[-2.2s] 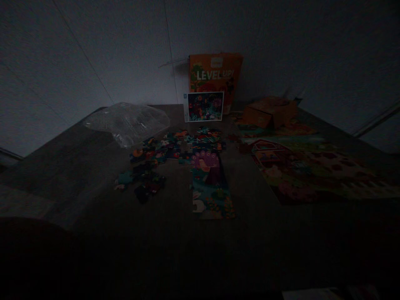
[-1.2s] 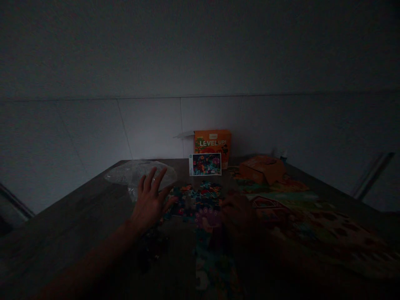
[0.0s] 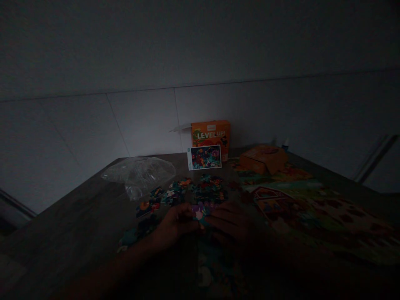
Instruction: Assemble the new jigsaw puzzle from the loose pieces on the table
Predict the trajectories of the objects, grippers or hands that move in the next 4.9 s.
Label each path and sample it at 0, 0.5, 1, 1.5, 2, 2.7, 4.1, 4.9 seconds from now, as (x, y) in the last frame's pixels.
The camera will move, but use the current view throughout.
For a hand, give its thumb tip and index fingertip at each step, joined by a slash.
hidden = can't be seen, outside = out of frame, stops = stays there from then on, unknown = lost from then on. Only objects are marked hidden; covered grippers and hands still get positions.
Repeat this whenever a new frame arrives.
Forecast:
pink and teal puzzle piece: (201, 216) (202, 216) (204, 224) (206, 226) (200, 230) (195, 237) (207, 219) hidden
dark blue puzzle piece: hidden hidden hidden hidden hidden hidden (161, 219) (190, 222)
left hand: (202, 226)/(200, 219) (199, 216)/(198, 219) (203, 222)/(208, 222) (202, 227)/(208, 225) (177, 242)/(185, 236) (186, 246)/(195, 229) (158, 211)/(161, 213) (171, 251)/(193, 227)
right hand: (216, 232)/(205, 221) (216, 229)/(205, 220) (214, 237)/(207, 224) (213, 232)/(209, 227) (214, 246)/(204, 240) (212, 261)/(195, 251) (215, 217)/(210, 206) (218, 255)/(197, 220)

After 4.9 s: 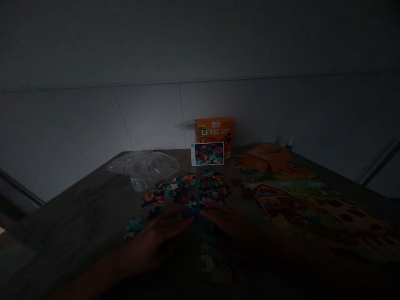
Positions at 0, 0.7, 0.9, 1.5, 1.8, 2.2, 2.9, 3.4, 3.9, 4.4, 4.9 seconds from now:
dark patterned puzzle piece: hidden (162, 227) (163, 227) (184, 228) (192, 225) (207, 210) (207, 208) hidden hidden hidden hidden
light teal puzzle piece with white tip: (134, 226) (134, 226) (134, 226) (134, 226) (134, 226) hidden hidden (166, 209) (203, 209) (206, 209) (207, 209)
left hand: (176, 239)/(197, 218) (159, 239)/(168, 212) (163, 239)/(169, 222) (181, 231)/(183, 230) (182, 229)/(191, 226) (161, 200)/(164, 197) unknown
right hand: (219, 245)/(201, 212) (217, 212)/(215, 195) (218, 213)/(214, 198) (218, 255)/(196, 239) (216, 248)/(198, 232) (218, 215)/(210, 203) (215, 219)/(209, 212) (215, 235)/(200, 217) (219, 219)/(207, 207) (216, 221)/(212, 219) (217, 232)/(202, 215)

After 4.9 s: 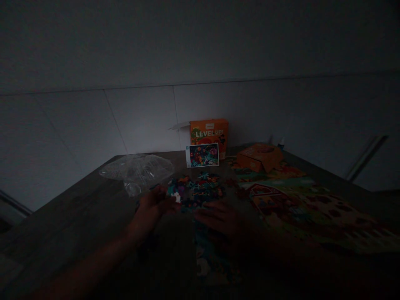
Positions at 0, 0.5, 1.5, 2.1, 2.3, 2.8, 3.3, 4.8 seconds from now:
puzzle piece with white rabbit part: (176, 197) (187, 224) (192, 251) (194, 259) (194, 261) (194, 260) (195, 260) hidden
left hand: (175, 196)/(173, 196) (187, 224)/(189, 211) (182, 270)/(186, 245) (177, 284)/(189, 270) (177, 284)/(188, 270) (180, 284)/(186, 277) (182, 284)/(191, 277) (188, 283)/(193, 294)
right hand: (211, 233)/(196, 217) (213, 237)/(195, 220) (214, 240)/(202, 236) (215, 239)/(205, 239) (214, 238)/(205, 238) (214, 239)/(204, 238) (215, 239)/(204, 238) (210, 240)/(198, 224)

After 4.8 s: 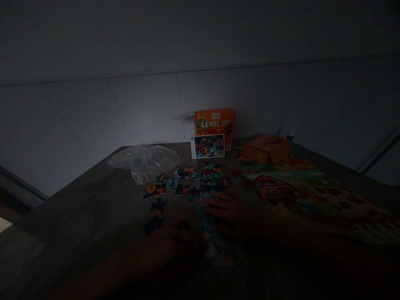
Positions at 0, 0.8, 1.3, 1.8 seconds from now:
light teal puzzle piece with white tip: (207, 197) (213, 183) stops
left hand: (196, 265)/(202, 274) (193, 269)/(203, 258) (162, 217)/(158, 204) unknown
right hand: (216, 227)/(204, 212) (216, 207)/(210, 202) (217, 208)/(212, 205) (219, 212)/(209, 207)

